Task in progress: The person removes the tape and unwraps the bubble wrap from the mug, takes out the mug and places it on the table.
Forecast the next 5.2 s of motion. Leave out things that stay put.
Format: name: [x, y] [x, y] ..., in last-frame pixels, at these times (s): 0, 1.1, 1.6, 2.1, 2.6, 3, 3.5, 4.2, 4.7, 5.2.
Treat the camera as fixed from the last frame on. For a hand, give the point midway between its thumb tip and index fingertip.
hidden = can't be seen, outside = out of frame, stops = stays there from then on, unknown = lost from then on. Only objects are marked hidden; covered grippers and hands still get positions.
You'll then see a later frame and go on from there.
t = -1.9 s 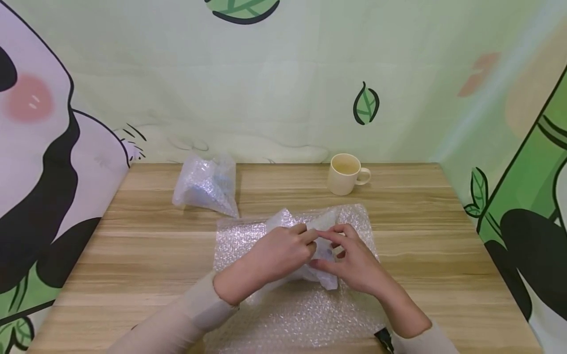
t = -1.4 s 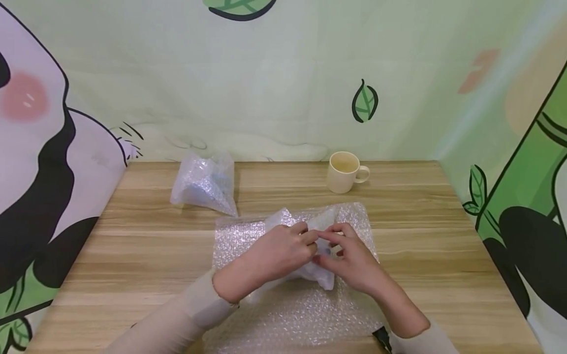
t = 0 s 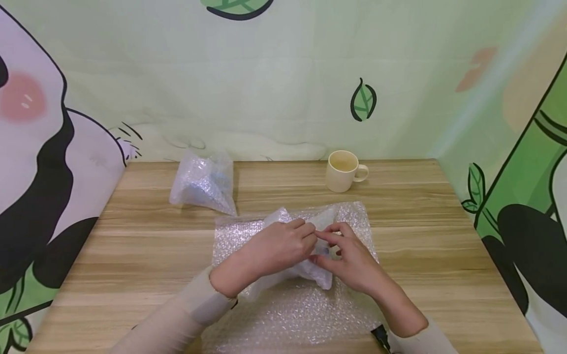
clear bubble wrap sheet: [317, 251] [305, 249] [298, 250] [290, 251] [286, 252] [284, 253] [281, 254] [278, 255] stops
left hand: [303, 238] [295, 236] [282, 232] [271, 230] [262, 227] [258, 228] [247, 226] [234, 219] [218, 216] [225, 221]

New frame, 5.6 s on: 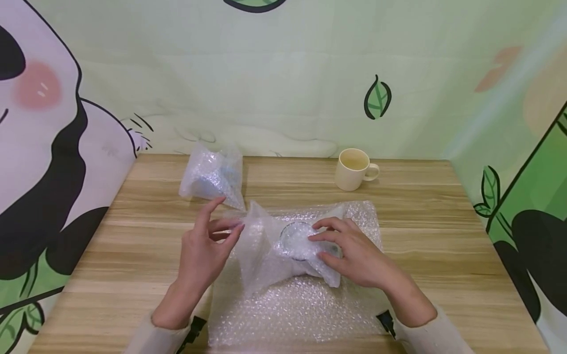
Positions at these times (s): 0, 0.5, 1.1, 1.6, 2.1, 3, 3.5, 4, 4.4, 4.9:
left hand: [235, 210] [226, 207] [215, 209] [210, 210] [207, 211] [239, 239] [253, 250] [251, 253] stops

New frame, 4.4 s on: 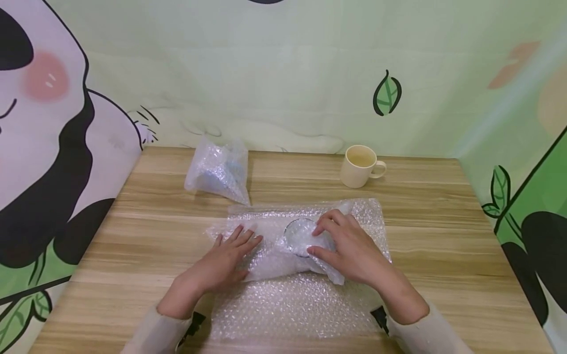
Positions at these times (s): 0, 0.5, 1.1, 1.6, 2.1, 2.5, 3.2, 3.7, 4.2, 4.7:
clear bubble wrap sheet: [281, 251] [281, 251] [281, 252] [280, 252] [282, 252] [283, 251] [299, 246] [298, 245] [304, 244] [309, 245]
left hand: [254, 248] [254, 249] [257, 251] [257, 250] [255, 245] [269, 242] [300, 232] stops

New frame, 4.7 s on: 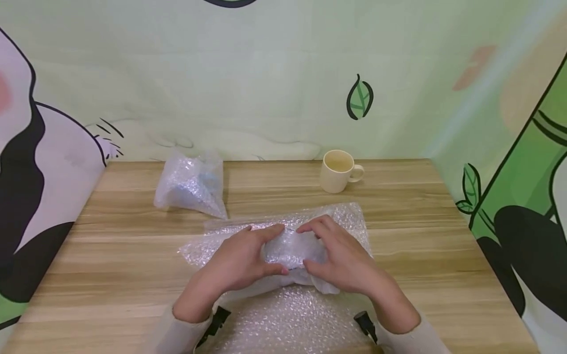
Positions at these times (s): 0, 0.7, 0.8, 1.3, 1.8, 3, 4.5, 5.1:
right hand: [298, 242] [327, 220] [330, 219] [355, 237] [356, 240] [340, 253] [341, 247] [345, 252]

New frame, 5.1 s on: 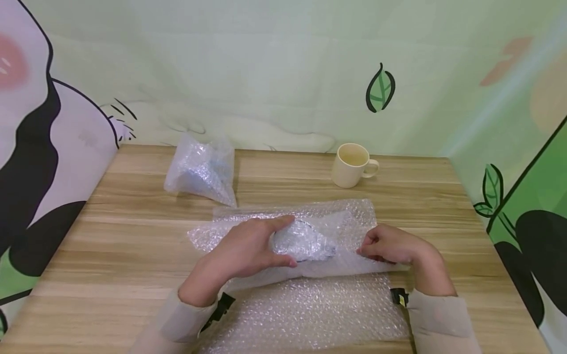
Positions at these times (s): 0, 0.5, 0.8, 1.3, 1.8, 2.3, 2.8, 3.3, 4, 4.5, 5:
clear bubble wrap sheet: [305, 251] [304, 250] [304, 250] [303, 250] [299, 252] [300, 252] [300, 252] [302, 253] [301, 262] [302, 280] [301, 282]
left hand: [292, 235] [292, 235] [292, 235] [290, 231] [286, 228] [285, 226] [286, 228] [288, 228] [286, 249] [287, 285] [278, 286]
right hand: [355, 248] [352, 247] [353, 247] [347, 223] [312, 234] [312, 236] [312, 238] [317, 241] [318, 260] [322, 296] [323, 311]

